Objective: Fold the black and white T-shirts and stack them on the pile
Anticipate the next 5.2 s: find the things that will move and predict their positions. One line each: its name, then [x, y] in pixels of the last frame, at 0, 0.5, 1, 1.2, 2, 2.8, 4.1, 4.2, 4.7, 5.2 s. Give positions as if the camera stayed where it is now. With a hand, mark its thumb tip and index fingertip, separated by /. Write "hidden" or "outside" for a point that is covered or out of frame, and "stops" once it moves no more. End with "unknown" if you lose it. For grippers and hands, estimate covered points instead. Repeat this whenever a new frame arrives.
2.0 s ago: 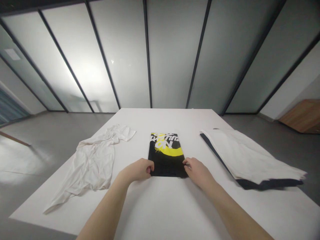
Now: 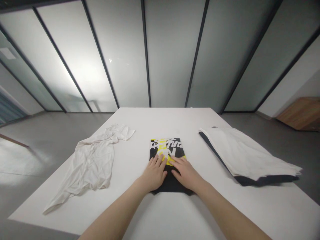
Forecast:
black T-shirt with yellow and white print: [169, 163] [173, 172] [173, 181] [174, 182] [174, 190] stops
left hand: [166, 171]/[168, 159] [167, 168]/[168, 160] [168, 168]/[168, 160] [169, 171]/[168, 160] [164, 164]/[157, 153] [159, 159]/[154, 151] [151, 154]/[149, 155] [152, 156]/[150, 157] [150, 154]/[151, 149] [152, 154]/[150, 155]
right hand: [173, 169]/[167, 163] [172, 168]/[168, 160] [171, 168]/[167, 158] [172, 169]/[168, 159] [175, 163]/[176, 153] [177, 159]/[177, 152] [185, 154]/[187, 156] [184, 155]/[187, 159] [183, 155]/[183, 157] [185, 154]/[185, 158]

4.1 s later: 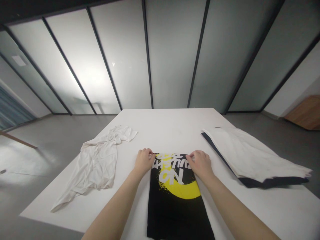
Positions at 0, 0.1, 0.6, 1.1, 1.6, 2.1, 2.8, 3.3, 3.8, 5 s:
black T-shirt with yellow and white print: [177, 191] [176, 191] [176, 191] [176, 191] [176, 191] [176, 191] [173, 176] [174, 175] [175, 176] [177, 180]
left hand: [153, 155]/[152, 156] [155, 156]/[153, 157] [153, 154]/[153, 150] [154, 155]/[152, 156] [151, 156]/[149, 149] [155, 156]/[155, 155] [160, 157]/[160, 162] [166, 163]/[168, 163] [164, 157]/[168, 156] [160, 162]/[164, 158]
right hand: [188, 155]/[190, 157] [187, 156]/[189, 160] [185, 156]/[186, 158] [188, 155]/[187, 159] [188, 157]/[190, 151] [183, 157]/[184, 156] [182, 160]/[176, 161] [180, 161]/[174, 163] [181, 157]/[174, 156] [187, 158]/[180, 151]

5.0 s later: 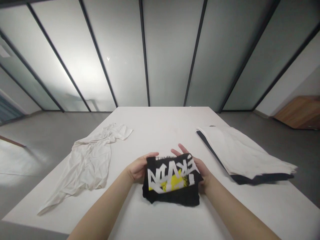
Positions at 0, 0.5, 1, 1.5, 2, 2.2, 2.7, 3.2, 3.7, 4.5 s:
black T-shirt with yellow and white print: [172, 179] [168, 167] [165, 161] [166, 158] [166, 154] [166, 154] [165, 158] [165, 152] [164, 152] [167, 159]
right hand: [182, 157]/[175, 150] [181, 158]/[174, 156] [178, 152]/[170, 152] [178, 158]/[172, 155] [178, 158]/[174, 155] [178, 165]/[175, 161] [175, 165]/[172, 166] [178, 159]/[177, 156] [177, 160]/[177, 161] [183, 152]/[184, 150]

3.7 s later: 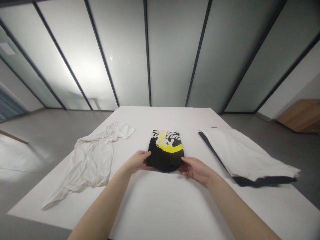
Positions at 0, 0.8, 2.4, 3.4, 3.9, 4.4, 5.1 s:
black T-shirt with yellow and white print: [166, 151] [169, 159] [179, 146] [227, 150] [243, 151] [237, 151] [245, 145]
left hand: [154, 153]/[153, 156] [162, 164]/[165, 164] [156, 154]/[156, 148] [159, 159]/[159, 155] stops
right hand: [179, 160]/[178, 161] [185, 152]/[185, 150] [195, 135]/[186, 136] unknown

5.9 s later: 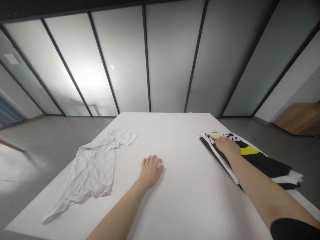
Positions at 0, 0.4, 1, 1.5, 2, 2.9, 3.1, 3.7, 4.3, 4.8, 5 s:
white T-shirt: [94, 167] [94, 167] [98, 166] [164, 186] [163, 182] [165, 170] [165, 168] [166, 164] [168, 175] [170, 181] [170, 181]
left hand: [161, 166]/[161, 162] [154, 160]/[154, 156] [135, 157]/[131, 158] [157, 164]/[155, 154] [130, 152]/[131, 158] [149, 161]/[148, 156] [144, 160]/[140, 152] [150, 162]/[150, 155] [145, 157]/[145, 156] [148, 155]/[147, 153] [149, 160]/[150, 154]
right hand: [216, 137]/[220, 136] [188, 153]/[188, 146] [179, 164]/[177, 157] [180, 160]/[177, 153] [194, 157]/[197, 159] [180, 162]/[182, 153] [188, 157]/[189, 149] [178, 164]/[177, 156] [184, 164]/[183, 170] [189, 154]/[189, 162] [191, 156]/[189, 153]

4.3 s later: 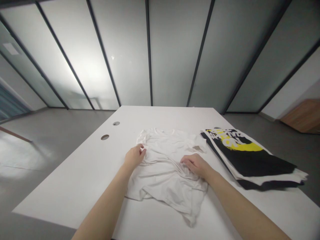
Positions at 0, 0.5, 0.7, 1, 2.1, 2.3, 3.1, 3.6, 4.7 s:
white T-shirt: [166, 169] [168, 175] [167, 175] [169, 190] [171, 181] [170, 190] [169, 182] [170, 202] [167, 158]
left hand: [144, 150]/[144, 149] [147, 148]/[146, 146] [148, 154]/[149, 148] [149, 158]/[142, 167] [139, 156]/[141, 149] [142, 152]/[143, 149] [143, 146]/[140, 142] [138, 169]/[137, 173] [150, 155]/[149, 147]
right hand: [183, 159]/[181, 164] [189, 149]/[188, 157] [190, 152]/[189, 148] [191, 164]/[193, 163] [201, 156]/[195, 152] [199, 157]/[193, 153] [195, 153]/[188, 149] [208, 187]/[204, 188] [181, 167]/[179, 156]

